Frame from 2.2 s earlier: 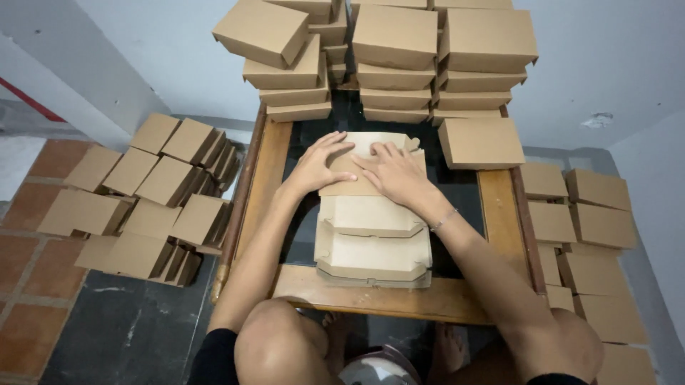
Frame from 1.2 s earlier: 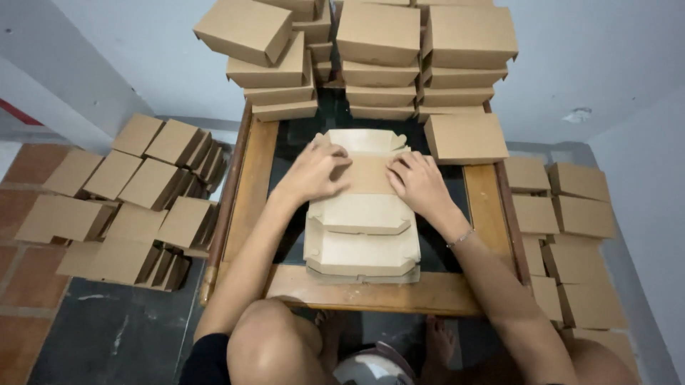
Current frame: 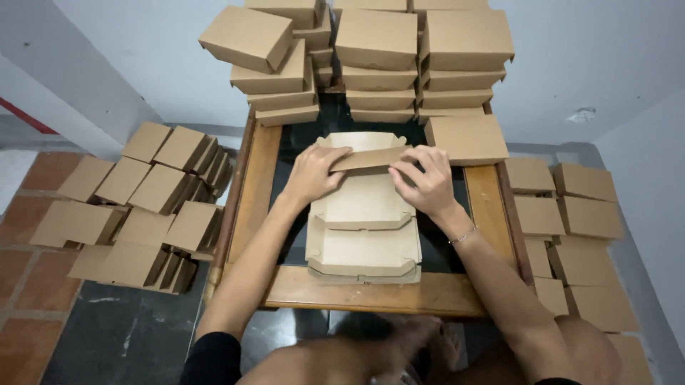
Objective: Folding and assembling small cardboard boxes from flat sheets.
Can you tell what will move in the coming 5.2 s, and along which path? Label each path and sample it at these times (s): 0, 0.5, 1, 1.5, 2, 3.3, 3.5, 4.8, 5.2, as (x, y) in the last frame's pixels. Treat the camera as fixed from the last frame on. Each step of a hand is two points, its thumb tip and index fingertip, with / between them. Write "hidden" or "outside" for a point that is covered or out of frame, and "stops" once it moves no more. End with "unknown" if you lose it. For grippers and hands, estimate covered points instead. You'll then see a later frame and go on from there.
left hand: (346, 171)/(350, 155) (342, 171)/(346, 160) (345, 161)/(355, 150) (357, 171)/(365, 165) (351, 195)/(374, 171) (382, 220)/(379, 176) (382, 223)/(383, 180) (382, 222)/(382, 191) (382, 223)/(386, 185)
right hand: (392, 166)/(394, 167) (373, 193)/(373, 192) (360, 221)/(360, 193) (363, 206)/(365, 184) (380, 225)/(379, 216) (384, 172)/(383, 171) (384, 171)/(386, 168) (351, 166)/(362, 157) (390, 170)/(405, 169)

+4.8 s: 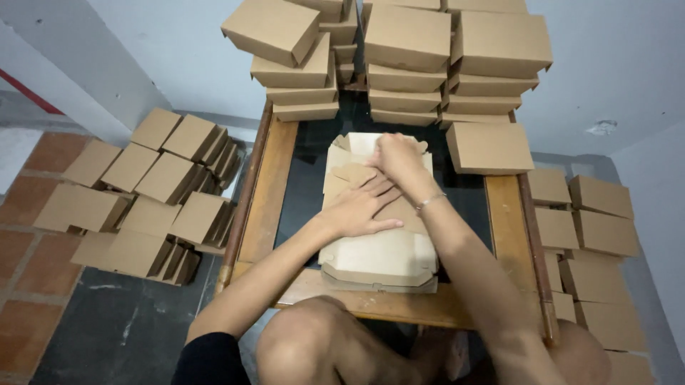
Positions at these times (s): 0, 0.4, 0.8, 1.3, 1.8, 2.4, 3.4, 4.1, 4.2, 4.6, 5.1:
flat brown cardboard box blank: (380, 199) (384, 197) (385, 197) (383, 200) (379, 199) (387, 195) (398, 156) (378, 191) (376, 194) (380, 188) (387, 198)
left hand: (401, 223)/(402, 191) (401, 224)/(406, 185) (401, 226)/(408, 186) (400, 232)/(404, 195) (398, 231)/(399, 197) (378, 183)/(373, 159) (353, 153)/(357, 143) (358, 168)/(370, 165) (367, 179)/(385, 177) (321, 128)/(348, 138) (346, 157)/(344, 146)
right hand: (370, 163)/(381, 154) (409, 170)/(425, 169) (426, 183)/(414, 173) (388, 172)/(379, 173) (383, 174)/(365, 170) (435, 183)/(419, 178) (433, 168)/(411, 174) (418, 184)/(411, 173) (429, 179)/(422, 169) (428, 154)/(439, 137) (432, 154)/(438, 141)

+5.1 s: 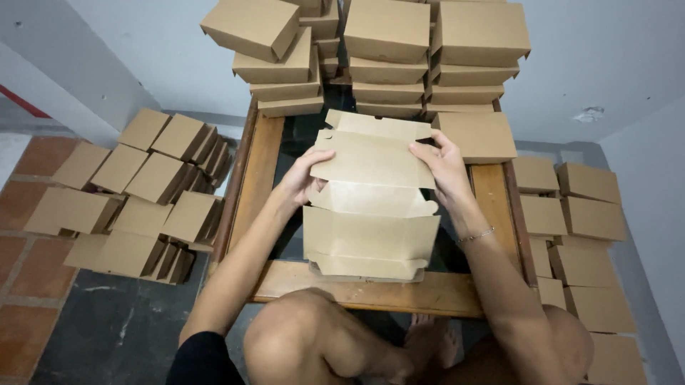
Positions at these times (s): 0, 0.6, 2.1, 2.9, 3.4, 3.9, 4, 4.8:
left hand: (329, 153)/(328, 143) (331, 161)/(322, 127) (334, 169)/(329, 130) (329, 159)/(340, 140) (328, 160)/(336, 159) (390, 240)/(396, 180) (387, 253)/(400, 186) (380, 266)/(402, 199)
right hand: (414, 148)/(419, 135) (396, 163)/(403, 142) (400, 160)/(406, 126) (409, 155)/(392, 151) (401, 168)/(390, 163) (404, 169)/(389, 159) (404, 167)/(389, 158) (358, 155)/(337, 156)

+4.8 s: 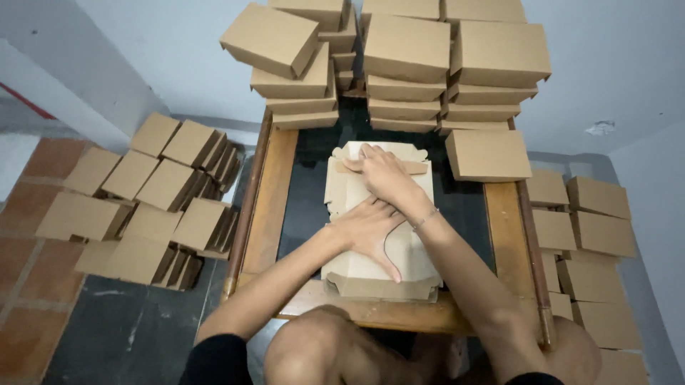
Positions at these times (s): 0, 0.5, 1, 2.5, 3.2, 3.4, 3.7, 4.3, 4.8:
flat brown cardboard box blank: (380, 219) (380, 219) (381, 219) (352, 186) (428, 153) (428, 175) (425, 185) (424, 193) (425, 193)
left hand: (392, 283)/(415, 215) (398, 213)/(384, 169) (399, 216)/(385, 166) (295, 126)/(296, 122) (345, 164)/(342, 148) (354, 173)/(353, 150) (359, 184)/(352, 185) (356, 188)/(354, 184) (354, 232)/(365, 189)
right hand: (370, 169)/(348, 168) (416, 179)/(397, 173) (404, 179)/(393, 173) (416, 184)/(402, 187) (492, 176)/(507, 164) (507, 185)/(504, 178) (499, 173)/(522, 158) (352, 230)/(359, 222) (358, 232)/(364, 226)

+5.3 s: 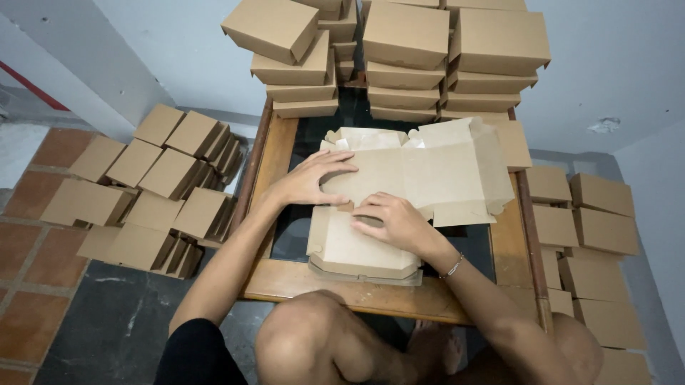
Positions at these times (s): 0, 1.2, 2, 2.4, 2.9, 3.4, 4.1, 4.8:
flat brown cardboard box blank: (417, 176) (422, 176) (419, 182) (401, 195) (398, 193) (399, 192) stops
left hand: (346, 205)/(355, 171) (354, 200)/(360, 168) (347, 171)/(355, 147) (334, 164)/(343, 136) (330, 162)/(343, 148) (349, 208)/(355, 200) (348, 204)/(357, 185) (349, 211)/(364, 182)
right hand: (357, 224)/(356, 218) (355, 228)/(356, 216) (370, 215)/(374, 217) (354, 233)/(352, 227) (369, 222)/(372, 224) (381, 219)/(376, 219) (395, 216)/(375, 227) (402, 216)/(381, 217)

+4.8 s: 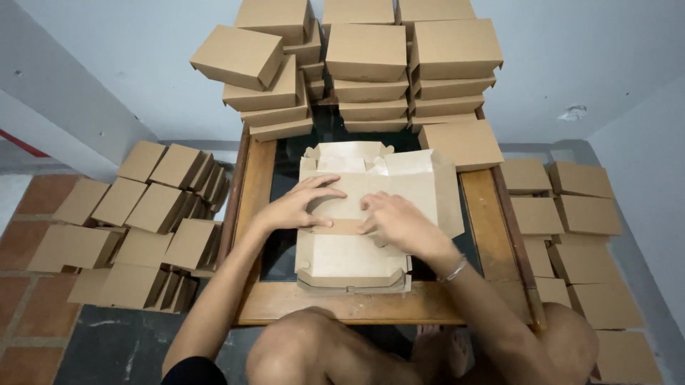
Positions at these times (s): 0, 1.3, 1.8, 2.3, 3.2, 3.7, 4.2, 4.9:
flat brown cardboard box blank: (379, 198) (354, 204) stops
left hand: (332, 227)/(343, 197) (329, 236)/(315, 232) (348, 248)/(342, 233) (340, 228)/(345, 222) (340, 222)/(341, 226) (339, 216)/(342, 226) (340, 216)/(341, 225) (345, 233)/(341, 227)
right hand: (383, 225)/(363, 229) (369, 222)/(364, 221) (367, 242)/(361, 227) (364, 233)/(366, 230) (355, 232)/(363, 226) (347, 233)/(359, 224) (348, 235)/(360, 222) (363, 222)/(362, 217)

